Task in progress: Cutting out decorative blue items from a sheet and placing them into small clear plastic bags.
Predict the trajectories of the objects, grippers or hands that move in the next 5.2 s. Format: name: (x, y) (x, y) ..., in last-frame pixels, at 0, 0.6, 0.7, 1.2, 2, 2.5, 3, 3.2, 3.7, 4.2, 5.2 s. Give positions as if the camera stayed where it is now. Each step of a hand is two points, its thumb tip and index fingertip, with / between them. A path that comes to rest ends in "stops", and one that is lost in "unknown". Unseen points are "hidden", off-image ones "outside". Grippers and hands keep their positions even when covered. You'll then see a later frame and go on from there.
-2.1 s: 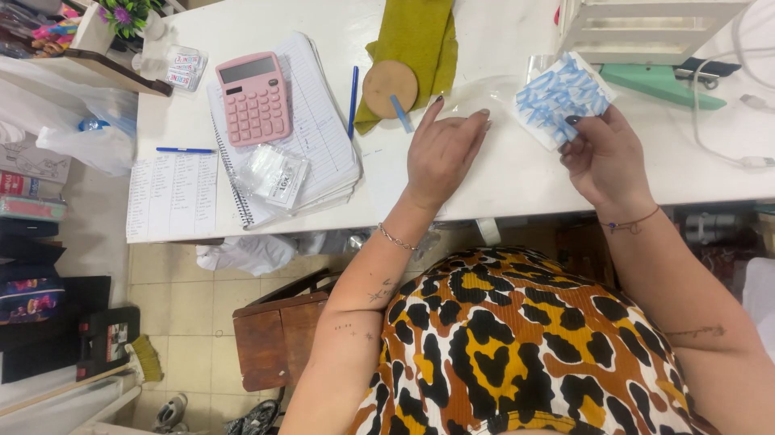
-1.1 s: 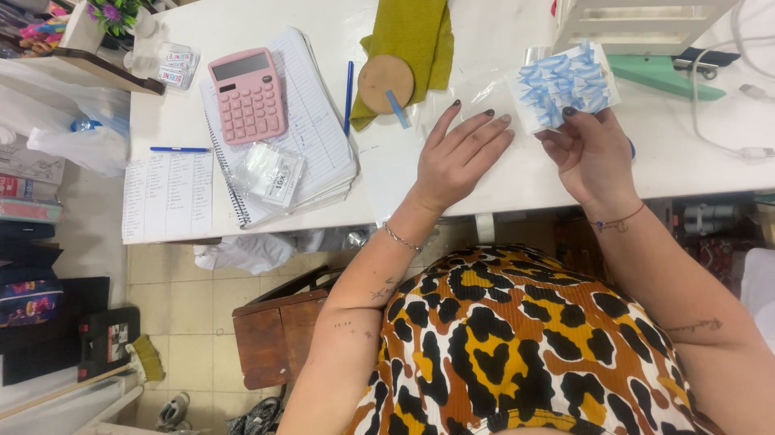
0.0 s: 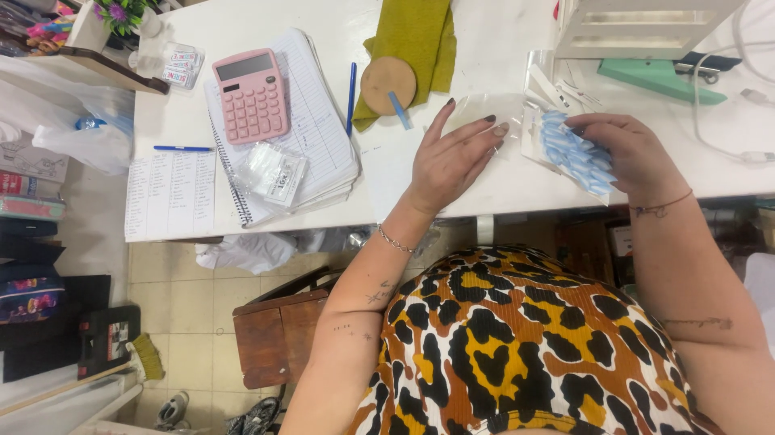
white card with blue bows: (570, 149) (566, 154) (566, 155) (569, 158) (555, 161) (540, 129) (523, 116) (515, 118) (520, 116) (514, 97) (505, 72)
small clear plastic bag: (487, 114) (480, 122) (480, 121) (490, 129) (509, 128) (510, 94) (518, 83) (511, 85) (520, 92) (510, 80) (502, 58)
left hand: (496, 144)/(502, 135) (509, 157)/(522, 138) (512, 158)/(525, 139) (523, 167)/(538, 148) (525, 166)/(549, 143) (527, 165)/(540, 138) (510, 139)/(502, 132) (494, 135)/(492, 125) (486, 127)/(470, 113) (484, 124)/(478, 118) (512, 119)/(521, 110)
right hand: (591, 134)/(572, 125) (579, 135)/(562, 124) (578, 135)/(564, 127) (574, 140)/(565, 126) (555, 130)/(549, 112) (564, 120)/(555, 100) (553, 115)/(558, 93) (568, 113)/(560, 100) (522, 132)/(535, 131) (523, 146)/(527, 153) (538, 126)/(529, 137)

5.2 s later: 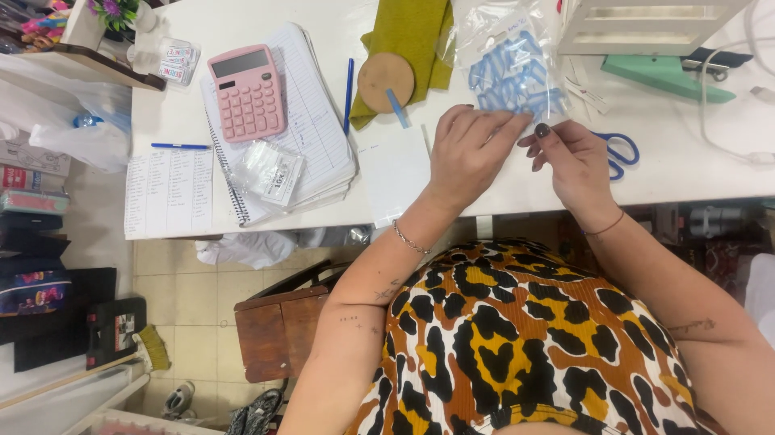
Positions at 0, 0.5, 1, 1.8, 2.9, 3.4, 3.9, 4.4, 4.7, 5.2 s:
white card with blue bows: (512, 75) (541, 61) (525, 83) (493, 114) (480, 117) stops
small clear plastic bag: (510, 60) (542, 59) (525, 79) (493, 112) (481, 119) stops
blue-handled scissors: (602, 140) (602, 140) (602, 140) (602, 140) (581, 113) (532, 214) (527, 244) (531, 264) (544, 257) (576, 246)
roll of clear tape: (484, 227) (484, 227) (484, 227) (484, 227) (484, 227) (468, 220) (478, 250) (479, 267) (515, 261) (527, 257)
left hand: (518, 123)/(528, 113) (533, 133)/(542, 131) (545, 159)/(545, 136) (486, 171)/(478, 135) (473, 237)/(471, 210) (478, 203)/(467, 190) (472, 211)/(474, 201) (476, 228)/(478, 222) (515, 229)/(515, 209) (520, 240)/(507, 210)
right hand: (544, 128)/(535, 138) (558, 116)/(557, 129) (564, 116)/(573, 129) (509, 152)/(508, 132) (627, 146)/(637, 136) (579, 226)/(587, 190) (560, 224)/(573, 206) (550, 231)/(577, 221) (519, 213)/(530, 193) (532, 190)/(544, 173)

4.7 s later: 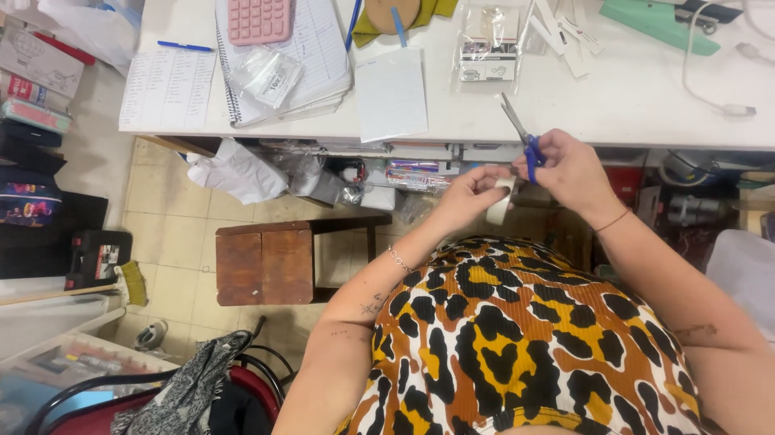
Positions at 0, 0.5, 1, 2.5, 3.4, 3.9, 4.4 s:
blue-handled scissors: (528, 143) (549, 121) (534, 140) (538, 161) (556, 156) (548, 163) (506, 140)
roll of clear tape: (500, 202) (514, 200) (516, 189) (503, 164) (515, 168) (526, 182) (513, 170)
left hand: (505, 191)/(509, 172) (509, 201)/(501, 172) (509, 202)/(496, 186) (510, 195)/(497, 199) (516, 198)/(506, 198) (523, 201)/(510, 194) (503, 166)/(493, 176)
right hand: (512, 171)/(526, 154) (528, 147)/(542, 131) (521, 164)/(534, 149) (520, 177)/(535, 152) (542, 160)/(555, 152) (543, 169)/(547, 160) (519, 135)/(523, 121)

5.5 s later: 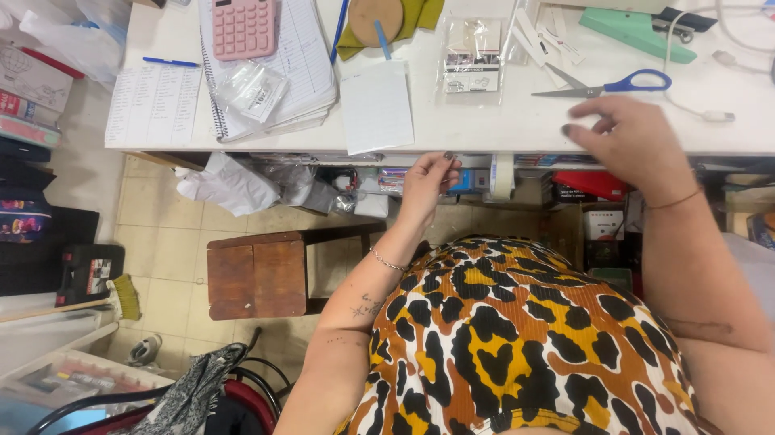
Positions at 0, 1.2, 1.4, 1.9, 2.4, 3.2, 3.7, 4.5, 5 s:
white card with blue bows: (472, 56) (472, 56) (489, 48) (481, 55) (473, 70) (486, 72) (484, 75) (475, 70) (482, 74)
small clear plastic bag: (472, 59) (472, 59) (489, 49) (481, 51) (473, 67) (488, 70) (485, 72) (475, 67) (483, 71)
left hand: (448, 160)/(452, 157) (457, 142)/(459, 130) (472, 138)/(475, 102) (483, 139)/(489, 87) (469, 129)/(472, 129) (460, 127)/(468, 116) (463, 122)/(471, 117) (470, 132)/(477, 123) (475, 135)/(479, 125)
right hand: (570, 132)/(573, 115) (511, 127)/(505, 91) (516, 121)/(514, 92) (515, 104)/(537, 49) (497, 157)/(519, 100) (512, 143)/(521, 108) (509, 131)/(524, 96) (517, 102)/(539, 70) (528, 111)/(497, 114)

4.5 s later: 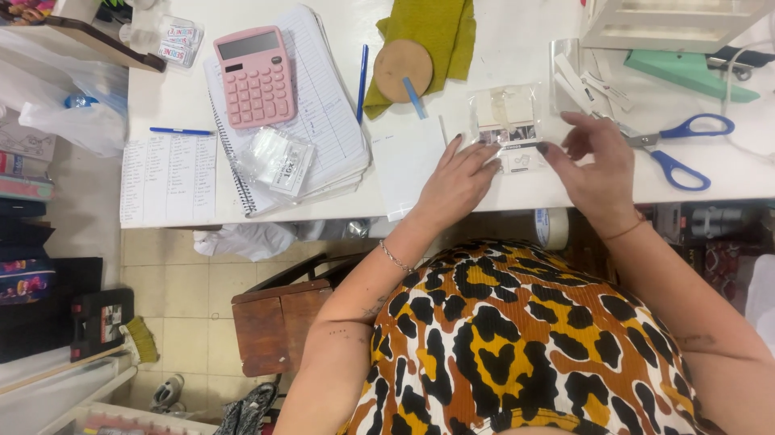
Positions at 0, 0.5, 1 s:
right hand: (543, 145)/(564, 114) (551, 149)/(519, 151) (554, 145)/(525, 149)

